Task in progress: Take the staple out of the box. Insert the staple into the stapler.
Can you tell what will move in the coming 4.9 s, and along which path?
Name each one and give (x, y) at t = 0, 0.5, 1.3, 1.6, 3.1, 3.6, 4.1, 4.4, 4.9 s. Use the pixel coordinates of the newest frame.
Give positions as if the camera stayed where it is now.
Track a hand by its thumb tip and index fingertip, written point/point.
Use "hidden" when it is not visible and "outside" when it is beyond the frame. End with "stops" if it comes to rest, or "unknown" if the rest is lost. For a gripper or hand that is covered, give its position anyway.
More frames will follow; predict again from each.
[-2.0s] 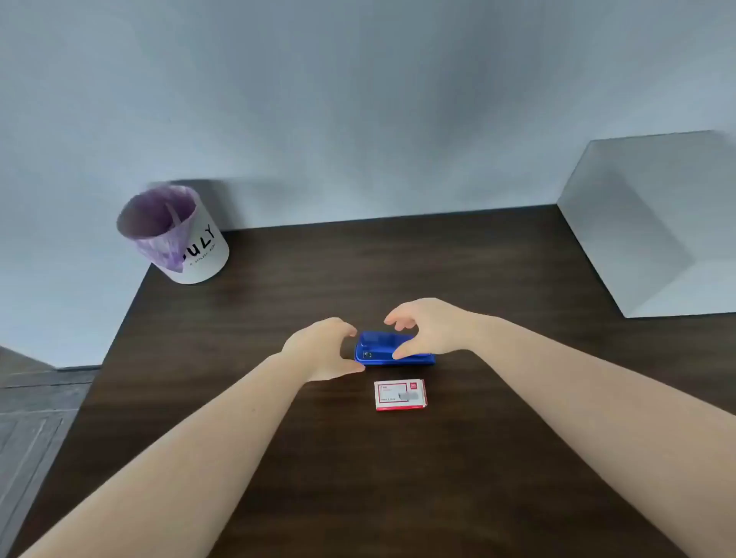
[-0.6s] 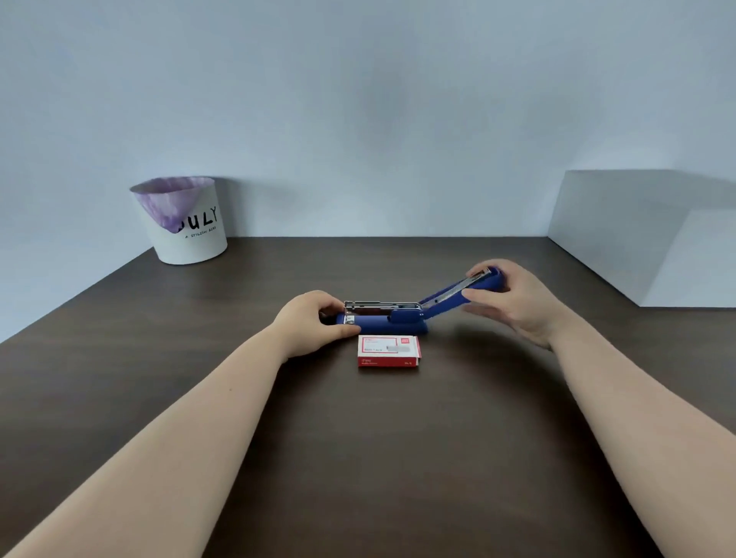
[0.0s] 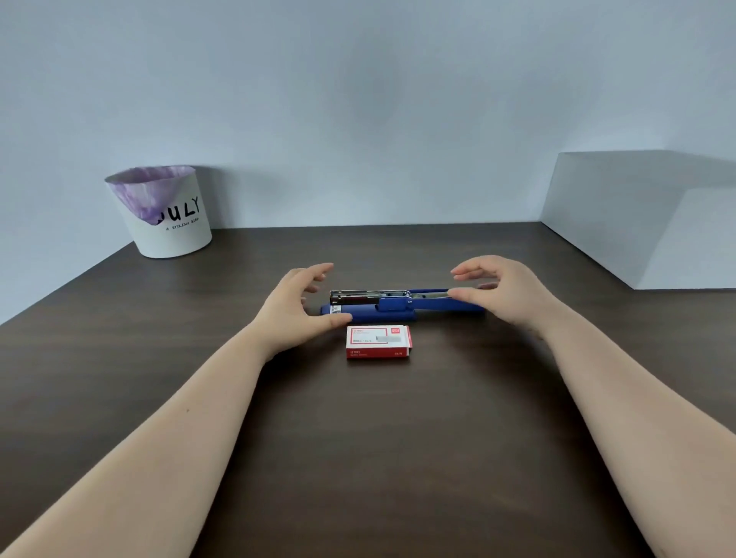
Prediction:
blue stapler: (383, 307) (383, 307) (383, 307) (383, 307) (383, 307) (383, 307) (383, 307) (383, 307) (367, 304)
red and white staple box: (378, 342) (378, 342) (380, 323) (366, 313) (364, 329) (374, 337) (377, 341) stops
silver strip of staples: hidden hidden hidden hidden (428, 305) (405, 315) (418, 275) (405, 275) (388, 290)
left hand: (347, 312)/(333, 265) (367, 359)/(360, 315) (368, 341)/(367, 311) (357, 330)/(356, 301) (352, 345)/(353, 316) (364, 356)/(358, 328) (366, 363)/(359, 333) (340, 294)/(333, 302) (336, 316)/(335, 296)
right hand: (449, 292)/(450, 275) (408, 332)/(404, 306) (402, 343)/(390, 315) (424, 338)/(418, 316) (435, 316)/(435, 310) (411, 327)/(411, 320) (422, 286)/(420, 279) (413, 278)/(408, 276) (393, 288)/(391, 288)

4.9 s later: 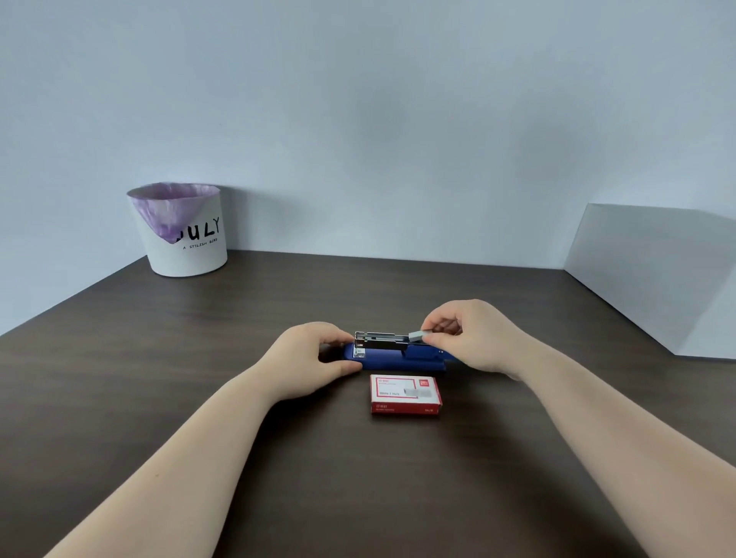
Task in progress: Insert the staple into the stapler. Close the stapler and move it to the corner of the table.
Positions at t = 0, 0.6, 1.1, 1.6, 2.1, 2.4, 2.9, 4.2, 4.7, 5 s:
blue stapler: (400, 354) (396, 353) (393, 354) (391, 354) (389, 354) (408, 354) (401, 355) (448, 332) (557, 303) (583, 286)
silver strip of staples: (417, 336) (409, 336) (396, 338) (393, 338) hidden hidden hidden hidden hidden hidden
left hand: (360, 361)/(359, 337) (360, 358)/(358, 336) (359, 358)/(359, 336) (359, 359)/(360, 337) (359, 359)/(360, 338) (357, 359)/(358, 337) (360, 359)/(358, 338) (359, 325)/(361, 322) (516, 297)/(512, 302) (532, 299)/(529, 308)
right hand: (424, 335)/(420, 334) (412, 335)/(410, 331) (398, 336)/(394, 329) (411, 331)/(396, 339) (391, 330)/(381, 330) (422, 363)/(425, 343) (468, 351)/(472, 323) (455, 338)/(468, 333) (567, 313)/(571, 317) (589, 295)/(598, 300)

